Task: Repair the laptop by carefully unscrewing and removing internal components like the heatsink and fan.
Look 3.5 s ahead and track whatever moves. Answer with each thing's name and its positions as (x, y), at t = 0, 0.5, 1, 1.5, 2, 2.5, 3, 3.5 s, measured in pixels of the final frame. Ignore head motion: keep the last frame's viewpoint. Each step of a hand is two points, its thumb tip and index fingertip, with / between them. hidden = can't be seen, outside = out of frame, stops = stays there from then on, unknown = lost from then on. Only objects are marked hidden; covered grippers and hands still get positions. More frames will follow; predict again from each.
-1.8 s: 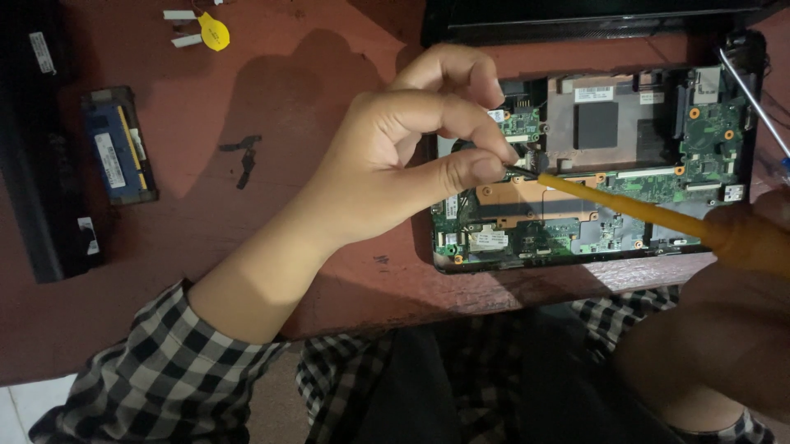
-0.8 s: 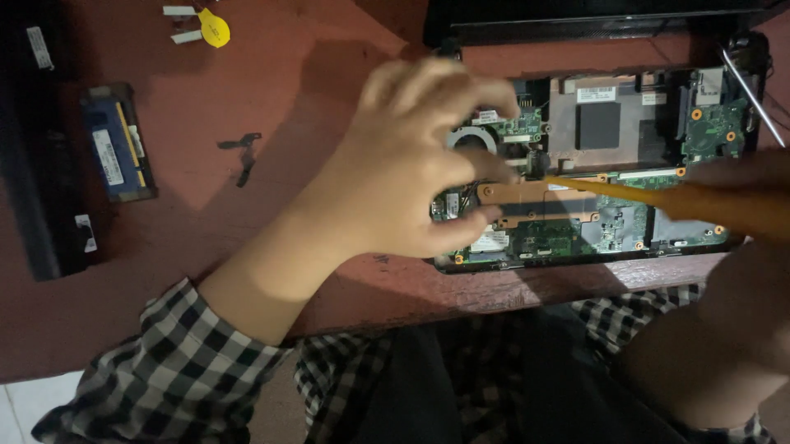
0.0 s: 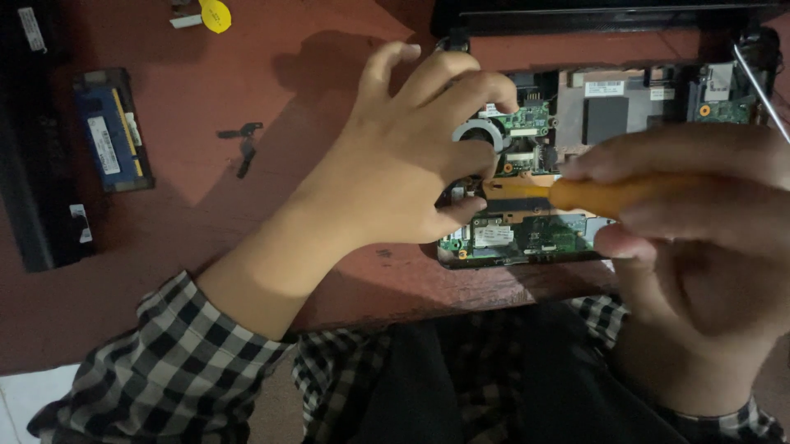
tiny screw: (490, 185) (493, 186) (491, 186) (487, 187) (483, 191) (486, 193) (492, 202) (486, 200)
left hand: (482, 198)/(463, 175) (474, 195)/(465, 173) (473, 198)/(466, 173) (472, 198)/(459, 175) (472, 203)/(466, 172) (451, 133)/(460, 104) (346, 82)/(355, 67) (337, 112)/(344, 107)
right hand: (618, 233)/(640, 207) (557, 239)/(561, 183) (628, 222)/(587, 176) (598, 232)/(589, 174) (609, 205)/(577, 175) (537, 202)/(586, 184) (567, 241)/(600, 185) (667, 216)/(620, 168)

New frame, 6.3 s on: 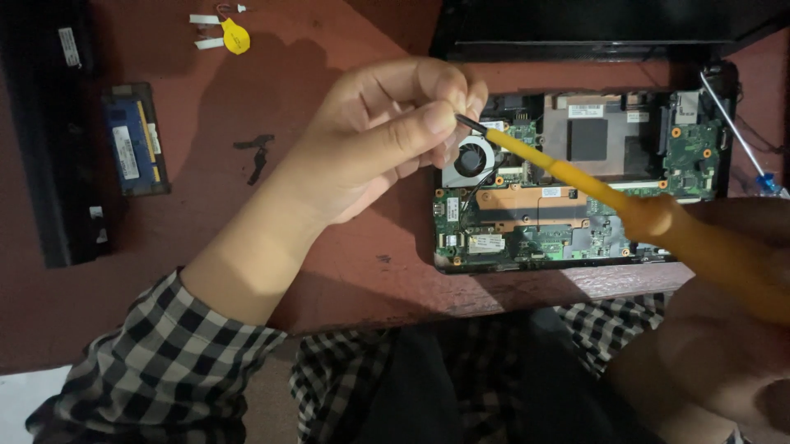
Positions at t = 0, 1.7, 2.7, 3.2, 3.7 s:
yellow screwdriver: (648, 218) (681, 228) (691, 180) (688, 238) (721, 228)
tiny screw: (457, 116) (481, 131) (506, 90) (546, 223) (588, 212)
left hand: (448, 123)/(456, 116) (474, 137)/(474, 128) (472, 115)/(487, 38) (484, 246)/(494, 213) (496, 254)/(502, 200)
right hand: (731, 263)/(725, 193) (775, 337)/(756, 256) (787, 243)/(752, 272) (739, 248)/(698, 225) (755, 214)/(720, 228)

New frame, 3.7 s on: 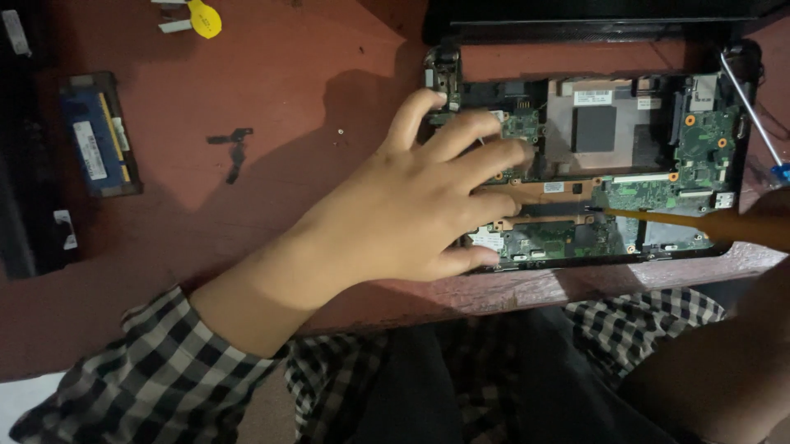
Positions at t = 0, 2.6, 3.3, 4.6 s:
yellow screwdriver: (722, 227) (686, 230) (676, 232) (677, 235)
left hand: (490, 259)/(496, 203) (431, 127)/(417, 54) (330, 126)/(321, 95) (317, 124)/(311, 134)
right hand: (759, 214)/(721, 226) (774, 262)/(746, 211) (669, 314)/(689, 271) (701, 265)/(732, 234)

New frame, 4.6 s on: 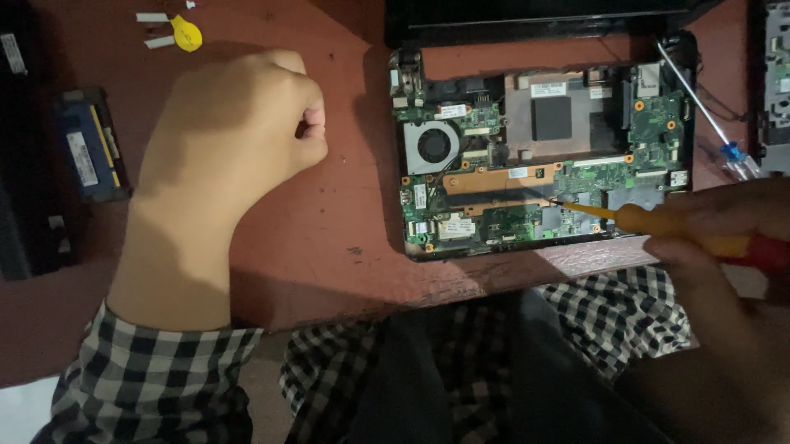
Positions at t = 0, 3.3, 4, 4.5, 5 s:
yellow screwdriver: (636, 218) (632, 263) (599, 225) (555, 220) (548, 213)
tiny screw: hidden (453, 176) (497, 213) (481, 202) (483, 201)
left hand: (294, 131)/(289, 140) (445, 175)/(449, 172) (446, 233)/(439, 218) (453, 231)/(471, 201) (447, 231)/(465, 198)
right hand: (659, 245)/(683, 214) (701, 342)/(647, 255) (678, 260)/(647, 224) (593, 264)/(598, 244) (586, 243)/(589, 206)

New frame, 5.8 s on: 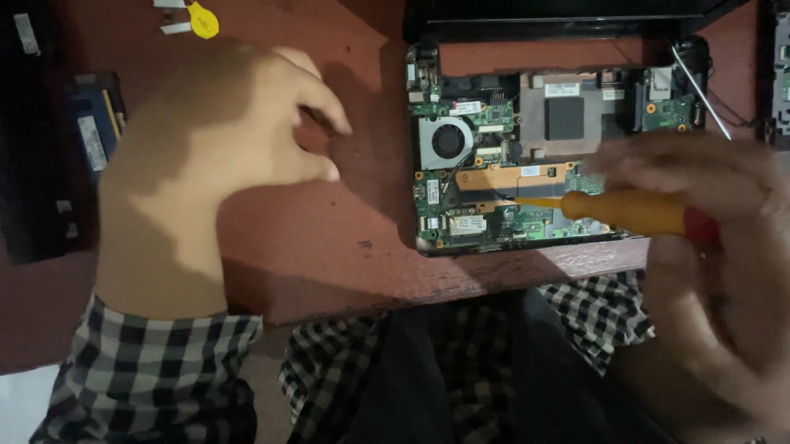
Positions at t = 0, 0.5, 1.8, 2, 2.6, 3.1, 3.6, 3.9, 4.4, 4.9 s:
yellow screwdriver: (580, 206) (578, 203) (568, 215) (565, 217) (591, 210) (551, 203) (533, 180) (574, 168) (619, 175) (625, 172)
tiny screw: (502, 200) (505, 201) hidden hidden hidden hidden hidden hidden hidden (544, 214)
left hand: (330, 171)/(338, 136) (307, 144)/(321, 150) (314, 134)/(327, 146) (311, 137)/(327, 147) (305, 139)/(313, 160) (301, 134)/(319, 149) (317, 126)/(325, 135) (322, 117)/(336, 113) (330, 119)/(343, 123) (335, 126)/(335, 147)
right hand: (662, 237)/(631, 177) (661, 230)/(642, 163) (609, 262)/(596, 212) (585, 259)/(591, 213) (689, 233)/(647, 210) (625, 167)/(601, 186) (569, 168)/(563, 139) (596, 160)/(602, 136) (639, 160)/(649, 136) (637, 171)/(656, 139)

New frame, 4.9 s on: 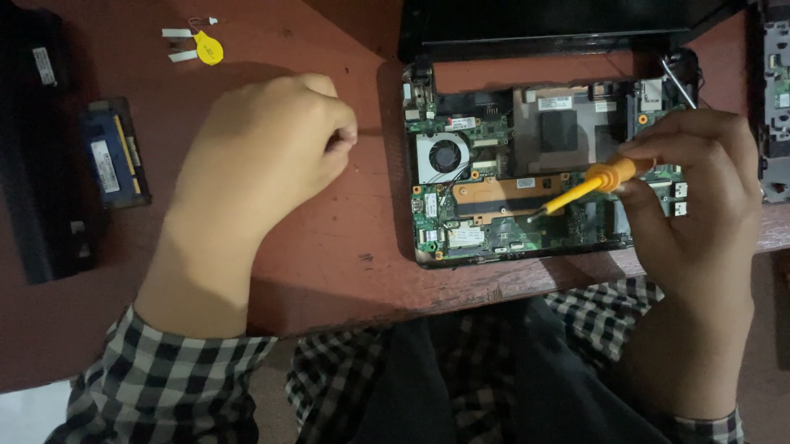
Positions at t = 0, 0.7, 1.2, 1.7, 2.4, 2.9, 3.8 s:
yellow screwdriver: (605, 178) (611, 170) (538, 158) (485, 156) (566, 184) stops
tiny screw: (530, 220) (531, 161) (467, 131) (392, 97) (436, 140) stops
left hand: (326, 139)/(327, 159) (373, 140)/(374, 138) (393, 152)/(394, 137) (407, 128)/(392, 120) (424, 131)/(377, 125) (433, 137)/(380, 130) (431, 136)/(375, 123)
right hand: (615, 176)/(634, 145) (613, 186)/(640, 154) (559, 168)/(533, 145) (508, 173)/(481, 156) (598, 203)/(608, 173) (602, 204)/(615, 173) (600, 207)/(614, 178)

